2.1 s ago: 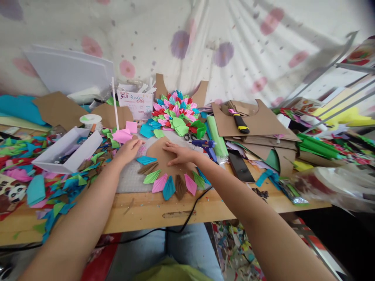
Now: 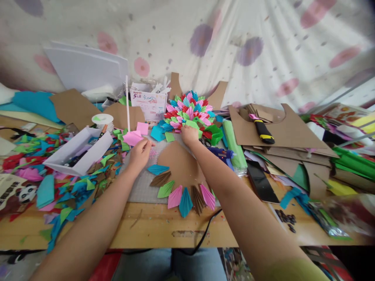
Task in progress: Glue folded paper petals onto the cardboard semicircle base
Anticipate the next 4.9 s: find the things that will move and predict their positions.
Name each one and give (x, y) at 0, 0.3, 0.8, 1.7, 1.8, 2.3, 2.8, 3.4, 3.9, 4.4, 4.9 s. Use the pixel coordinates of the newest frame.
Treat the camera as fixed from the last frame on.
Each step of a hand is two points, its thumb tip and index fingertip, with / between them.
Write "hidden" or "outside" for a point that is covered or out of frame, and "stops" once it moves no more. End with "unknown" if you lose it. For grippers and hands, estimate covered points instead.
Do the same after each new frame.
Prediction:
pink paper petal: hidden hidden hidden (179, 134) (180, 135) (174, 147) (179, 154) stops
left hand: (150, 141)/(154, 146) (151, 142)/(154, 146) (151, 142)/(154, 147) (152, 143)/(155, 147) (153, 143)/(155, 148) (160, 148)/(161, 149) (174, 157)/(176, 158) (174, 157)/(175, 157) stops
right hand: (184, 131)/(181, 131) (185, 131)/(183, 131) (182, 134)/(180, 134) (185, 135)/(183, 137) (186, 135)/(184, 136) (183, 153)/(180, 153) (186, 158)/(183, 158) (183, 160)/(181, 159) (185, 157)/(182, 158) stops

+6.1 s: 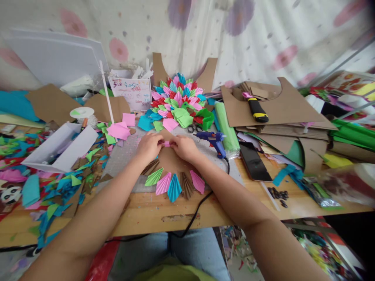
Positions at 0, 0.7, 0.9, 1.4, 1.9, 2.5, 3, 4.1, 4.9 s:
left hand: (162, 143)/(164, 142) (163, 143)/(164, 144) (162, 144)/(164, 145) (163, 143)/(164, 144) (163, 143)/(164, 143) (165, 144)/(168, 145) (164, 143)/(166, 145) (167, 147)/(165, 149) (149, 135)/(145, 137)
right hand: (171, 144)/(170, 144) (171, 143)/(170, 143) (171, 143)/(171, 143) (171, 143)/(171, 144) (172, 143)/(171, 144) (172, 142)/(170, 142) (169, 144)/(169, 143) (173, 146)/(173, 149) (178, 143)/(179, 147)

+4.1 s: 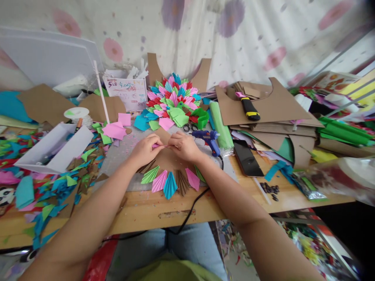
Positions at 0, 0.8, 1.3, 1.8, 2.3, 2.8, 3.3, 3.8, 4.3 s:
pink paper petal: (158, 145) (163, 141) (165, 145) (162, 145) (162, 143) (156, 146) (161, 137) stops
left hand: (163, 146)/(161, 148) (144, 134)/(141, 137) (164, 144)/(163, 146) (152, 144)/(155, 144) (159, 138)/(156, 132) (160, 140)/(159, 135) (155, 132)/(155, 130) (161, 142)/(155, 131) (163, 144)/(154, 129)

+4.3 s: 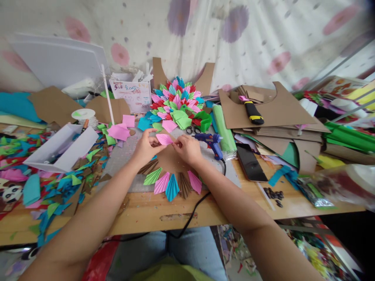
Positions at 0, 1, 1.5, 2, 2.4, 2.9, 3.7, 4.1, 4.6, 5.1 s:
pink paper petal: (164, 140) (147, 149) (147, 147) (144, 146) (141, 145) (141, 145) (141, 145) (140, 145) (143, 146) (143, 146)
blue hot glue gun: (210, 140) (210, 140) (210, 140) (210, 140) (210, 140) (205, 132) (187, 134) (168, 138) stops
left hand: (166, 146)/(158, 131) (141, 138)/(142, 134) (152, 150)/(152, 147) (152, 146)/(150, 147) (150, 143)/(147, 145) (148, 144)/(146, 145) (148, 145)/(146, 146) (147, 145)/(145, 145) (151, 147)/(149, 147) (151, 147)/(149, 147)
right hand: (174, 144)/(176, 146) (156, 148)/(158, 149) (154, 148)/(153, 148) (171, 145)/(169, 145) (215, 158)/(224, 163) (200, 139)/(202, 140) (186, 140)/(193, 147) (167, 146)/(176, 148) (167, 146)/(175, 146) (168, 147)/(174, 145)

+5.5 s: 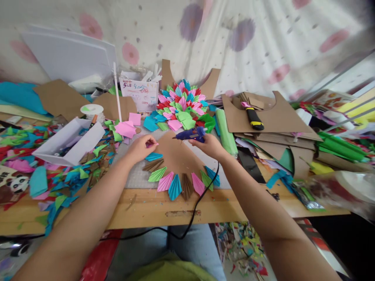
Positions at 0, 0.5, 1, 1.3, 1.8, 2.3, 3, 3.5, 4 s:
blue hot glue gun: (192, 135) (218, 141) stops
left hand: (158, 145)/(156, 145) (157, 142)/(155, 143) (157, 147)/(158, 146) (156, 148)/(158, 146) (146, 138)/(148, 135) (157, 149)/(157, 147) (156, 148)/(154, 145) (152, 141)/(151, 140) (145, 137)/(147, 136)
right hand: (189, 140)/(194, 144) (213, 144)/(220, 138) (160, 146)/(160, 145) (161, 147)/(160, 146) (164, 149)/(164, 150) stops

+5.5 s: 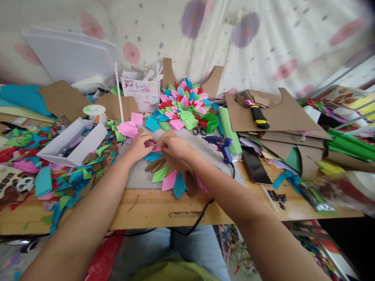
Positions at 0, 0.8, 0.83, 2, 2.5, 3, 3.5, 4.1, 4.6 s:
pink paper petal: (155, 147) (153, 147) (153, 146) (151, 156) (151, 156) (151, 156) (151, 156) hidden hidden
light green paper square: (165, 126) (165, 126) (165, 126) (165, 126) (165, 126) (162, 124) (165, 131) (180, 144) (179, 145)
left hand: (154, 144)/(156, 144) (158, 149)/(157, 147) (158, 149)/(157, 146) (152, 134)/(155, 138) (154, 134)/(156, 138) (147, 131)/(151, 134) (150, 134)/(153, 134) (173, 149)/(174, 149) (172, 150)/(174, 150)
right hand: (163, 147)/(163, 148) (162, 148)/(163, 149) (163, 148)/(163, 148) (174, 153)/(168, 143) (180, 153)/(171, 145) (166, 135)/(156, 129) (179, 138)/(168, 136) (185, 148)/(182, 148) (182, 149)/(179, 149)

